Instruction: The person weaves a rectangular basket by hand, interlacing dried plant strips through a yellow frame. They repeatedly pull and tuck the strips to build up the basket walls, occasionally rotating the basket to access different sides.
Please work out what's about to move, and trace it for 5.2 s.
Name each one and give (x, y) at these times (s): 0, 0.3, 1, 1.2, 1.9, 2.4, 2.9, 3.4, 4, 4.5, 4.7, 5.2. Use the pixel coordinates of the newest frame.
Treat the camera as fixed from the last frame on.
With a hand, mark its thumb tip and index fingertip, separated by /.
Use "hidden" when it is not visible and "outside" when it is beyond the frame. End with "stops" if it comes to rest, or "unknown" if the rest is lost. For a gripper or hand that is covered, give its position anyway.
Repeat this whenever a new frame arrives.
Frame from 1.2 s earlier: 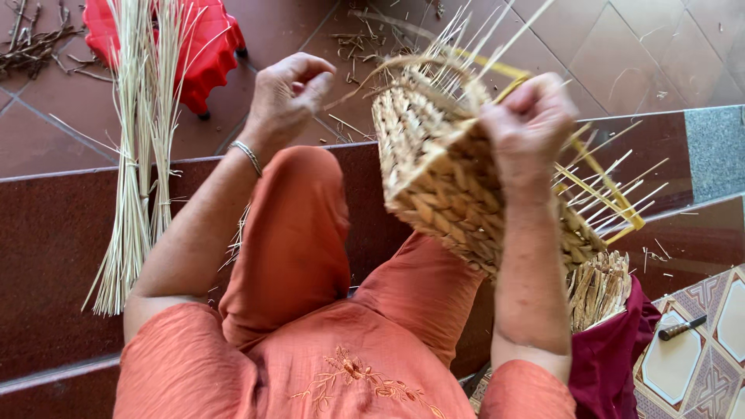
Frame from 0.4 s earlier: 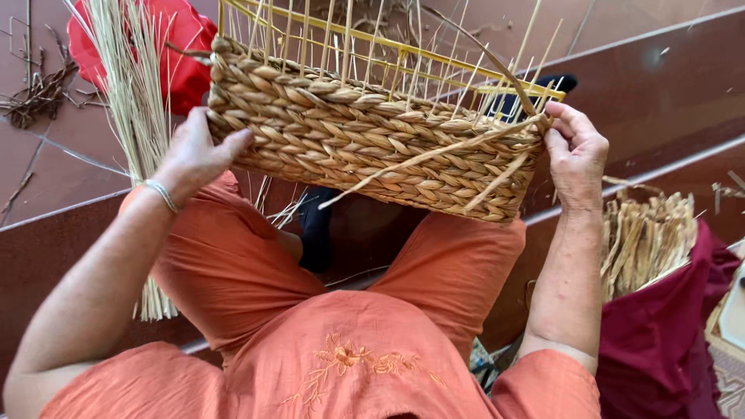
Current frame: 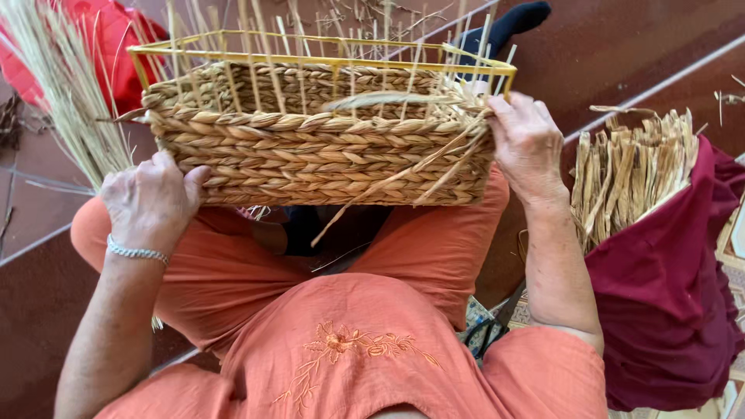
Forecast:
woven rectangular basket with yellow frame: (320, 130) (316, 131) (305, 136) (305, 135) (303, 135) (300, 136) (303, 137) (303, 138) (304, 136) (303, 140) (298, 143) (295, 135)
left hand: (209, 172)/(171, 171) (367, 162)/(371, 153) (452, 179)/(454, 172) (456, 195)/(459, 186) (407, 154)/(410, 135) (381, 185)/(400, 156) (434, 192)/(453, 179) (433, 137)/(441, 103) (433, 171)/(437, 146) (412, 153)/(417, 149) (408, 151)/(412, 149) (408, 148)/(409, 144)
right hand: (490, 118)/(491, 102) (481, 122)/(485, 112) (479, 134)/(486, 118) (475, 128)/(474, 121) (461, 137)/(463, 131) (462, 123)/(471, 112) (469, 141)/(455, 128) (460, 142)/(457, 135) (446, 138)/(444, 135) (537, 170)/(540, 165) (570, 193)/(579, 193) (557, 189)/(556, 187)

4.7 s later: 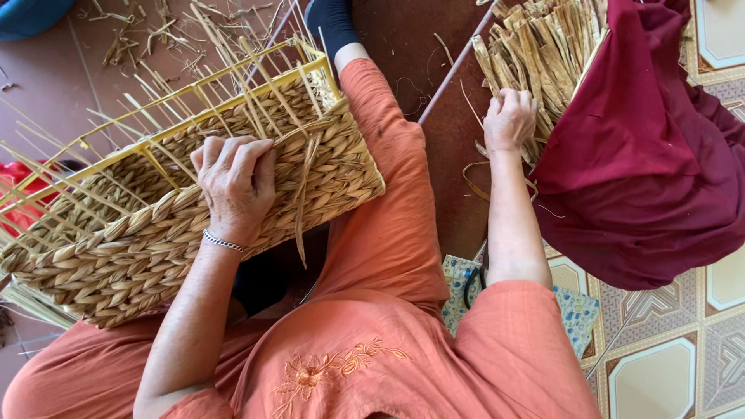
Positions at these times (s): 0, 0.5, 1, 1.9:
woven rectangular basket with yellow frame: (192, 192) (185, 186) (190, 178) (192, 175)
long dried plant strip: hidden (464, 68) (366, 122) (209, 258)
left hand: (273, 148)/(270, 145) (271, 145)/(266, 141) (282, 147)/(262, 126) unknown
right hand: (493, 88)/(501, 83) (473, 92)/(472, 91) (390, 138)/(388, 128) (382, 100)/(376, 86)

